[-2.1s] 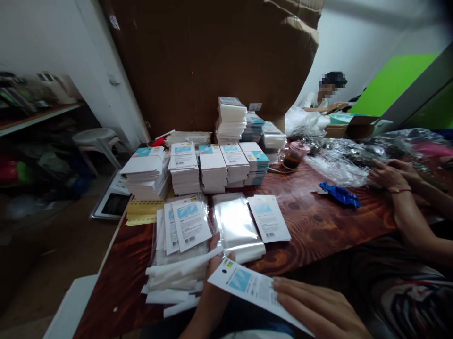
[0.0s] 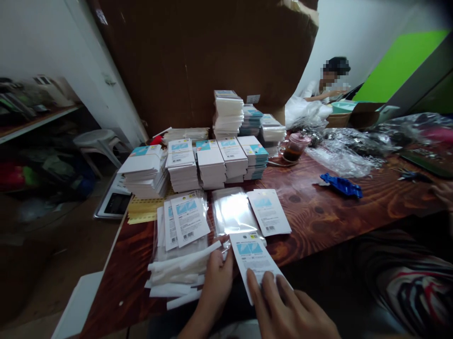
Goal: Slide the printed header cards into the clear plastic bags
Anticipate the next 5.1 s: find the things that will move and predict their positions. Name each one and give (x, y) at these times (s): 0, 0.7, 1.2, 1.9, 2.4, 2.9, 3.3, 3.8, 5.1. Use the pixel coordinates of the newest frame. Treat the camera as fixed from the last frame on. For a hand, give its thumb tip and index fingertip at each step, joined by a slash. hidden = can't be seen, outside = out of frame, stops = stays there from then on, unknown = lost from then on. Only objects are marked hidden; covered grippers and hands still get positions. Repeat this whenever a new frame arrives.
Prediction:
white and blue header card: (256, 266) (242, 256) (224, 220) (189, 221) (189, 221) (189, 221) (189, 221) hidden hidden
white and blue header card: (269, 212) (269, 212) (269, 212) (269, 212) (270, 208) (253, 258) (229, 217) (189, 225) (187, 223)
clear plastic bag: (236, 219) (232, 219) (230, 224) (190, 228) (190, 228) (190, 228) (190, 228) hidden hidden
clear plastic bag: hidden hidden hidden (235, 220) (235, 220) (235, 220) (232, 222) (191, 232) (189, 231)
right hand: (265, 295)/(247, 270) (262, 290)/(233, 281) (232, 241)/(222, 220) (242, 232)/(235, 209) (284, 222)/(269, 215) (287, 301)/(260, 282) (253, 237)/(229, 230) (220, 241)/(211, 233) (294, 238)/(277, 223)

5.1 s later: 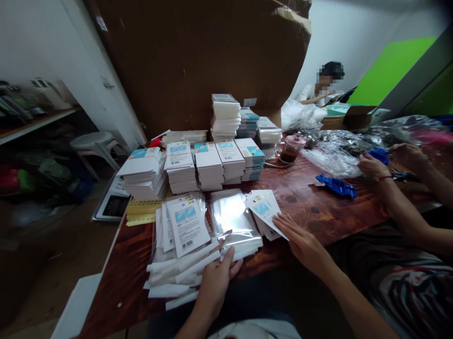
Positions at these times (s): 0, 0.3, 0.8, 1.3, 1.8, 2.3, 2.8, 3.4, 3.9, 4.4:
white and blue header card: (270, 216) (259, 262) (243, 266) (231, 237) (221, 220) (223, 216) (185, 225) stops
clear plastic bag: (234, 221) (234, 220) (234, 220) (235, 224) (228, 225) (225, 225) (186, 233) stops
clear plastic bag: hidden hidden hidden hidden hidden hidden (227, 215) (234, 222) stops
left hand: (234, 246)/(228, 233) (236, 246)/(231, 232) (234, 257)/(236, 249) (235, 250)/(232, 233) (234, 246)/(232, 238) (241, 250)/(237, 247) (231, 237)/(234, 233) (236, 247)/(233, 235) stops
right hand: (291, 238)/(274, 223) (284, 299)/(262, 284) (262, 302)/(239, 284) (250, 258)/(229, 241) (233, 237)/(221, 214) (244, 227)/(229, 224) (219, 240)/(209, 230) (292, 231)/(273, 223) (281, 252)/(270, 230) (283, 233)/(268, 226)

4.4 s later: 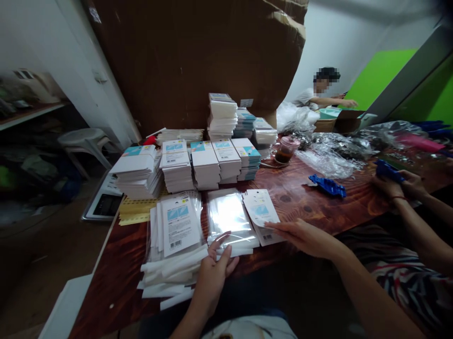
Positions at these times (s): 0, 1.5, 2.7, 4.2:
white and blue header card: (263, 213) (166, 225) stops
white and blue header card: hidden (264, 214) (239, 257) (178, 226)
clear plastic bag: (231, 221) (172, 233) (172, 233) hidden
clear plastic bag: hidden (228, 218) (231, 220) (180, 234)
left hand: (230, 245)/(229, 234) (233, 240)/(238, 239) (231, 246)/(226, 236) (228, 243)/(214, 229)
right hand: (277, 231)/(263, 224) (227, 249)/(217, 225) (282, 274)/(262, 260) (267, 241)/(253, 209)

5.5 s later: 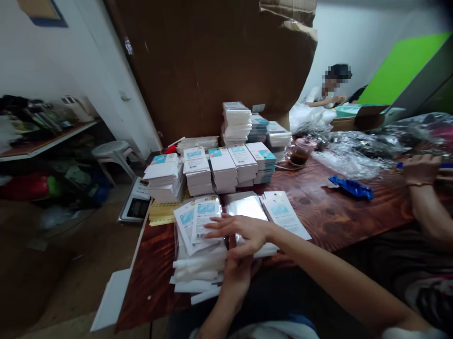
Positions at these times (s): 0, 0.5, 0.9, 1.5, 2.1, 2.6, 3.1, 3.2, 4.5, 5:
white and blue header card: (285, 215) (286, 214) (285, 212) (283, 205) (277, 204) (282, 207) (287, 211) (285, 212) (248, 220) (245, 211)
right hand: (230, 259)/(206, 238) (298, 239)/(284, 219) (295, 238)/(283, 223) (282, 231)/(283, 226) (282, 223)/(281, 217) (286, 227)/(286, 225) (300, 234)/(289, 223) (305, 238)/(289, 225) (265, 245)/(242, 229) (263, 219)/(249, 215)

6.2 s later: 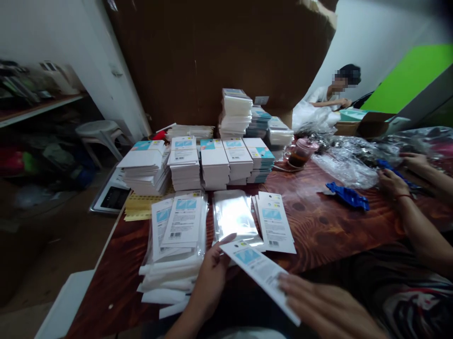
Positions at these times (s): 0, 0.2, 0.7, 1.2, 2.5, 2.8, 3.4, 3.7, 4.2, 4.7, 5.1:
white and blue header card: (260, 273) (251, 263) (237, 226) (189, 208) (185, 216) (185, 216) (185, 216) hidden hidden hidden hidden
white and blue header card: (275, 222) (275, 222) (275, 222) (275, 222) (259, 276) (253, 261) (232, 219) (193, 217) (189, 218) stops
clear plastic bag: (236, 220) (235, 219) (235, 225) (189, 217) (185, 224) (185, 224) (185, 224) hidden hidden hidden hidden
clear plastic bag: hidden hidden hidden (237, 220) (238, 219) (236, 218) (234, 226) (193, 227) (189, 225) stops
left hand: (235, 245)/(235, 235) (237, 246)/(239, 240) (240, 246)/(243, 237) (236, 233)/(245, 237) (244, 255)/(238, 237) (244, 253)/(241, 239) (247, 260)/(243, 247) (244, 223)/(245, 219) (242, 248)/(222, 226) (233, 242)/(220, 227) (235, 243)/(224, 228)
right hand: (312, 306)/(295, 291) (291, 332)/(262, 311) (261, 261)/(236, 250) (198, 240)/(189, 225) (296, 309)/(272, 290) (287, 308)/(263, 289) (254, 232)/(232, 224) (195, 248)/(185, 245) (282, 238)/(275, 216) (277, 232)/(270, 217) (258, 223)/(265, 214)

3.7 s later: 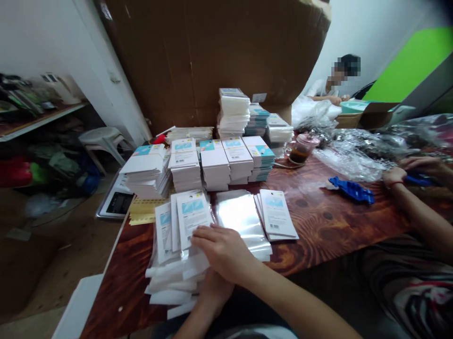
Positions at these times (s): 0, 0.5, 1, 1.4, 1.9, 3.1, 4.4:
white and blue header card: (278, 214) (278, 214) (278, 210) (277, 210) (276, 209) (267, 254) (249, 240)
left hand: (247, 223)/(248, 219) (246, 247)/(225, 227) (236, 242)/(223, 228) (239, 243)/(227, 228) (241, 243)/(230, 248) (242, 245)/(240, 240) (238, 250)/(230, 234)
right hand: (199, 250)/(189, 247) (286, 236)/(278, 214) (280, 230)/(273, 216) (261, 222)/(268, 213) (283, 222)/(283, 219) (302, 283)/(285, 271) (242, 260)/(232, 241)

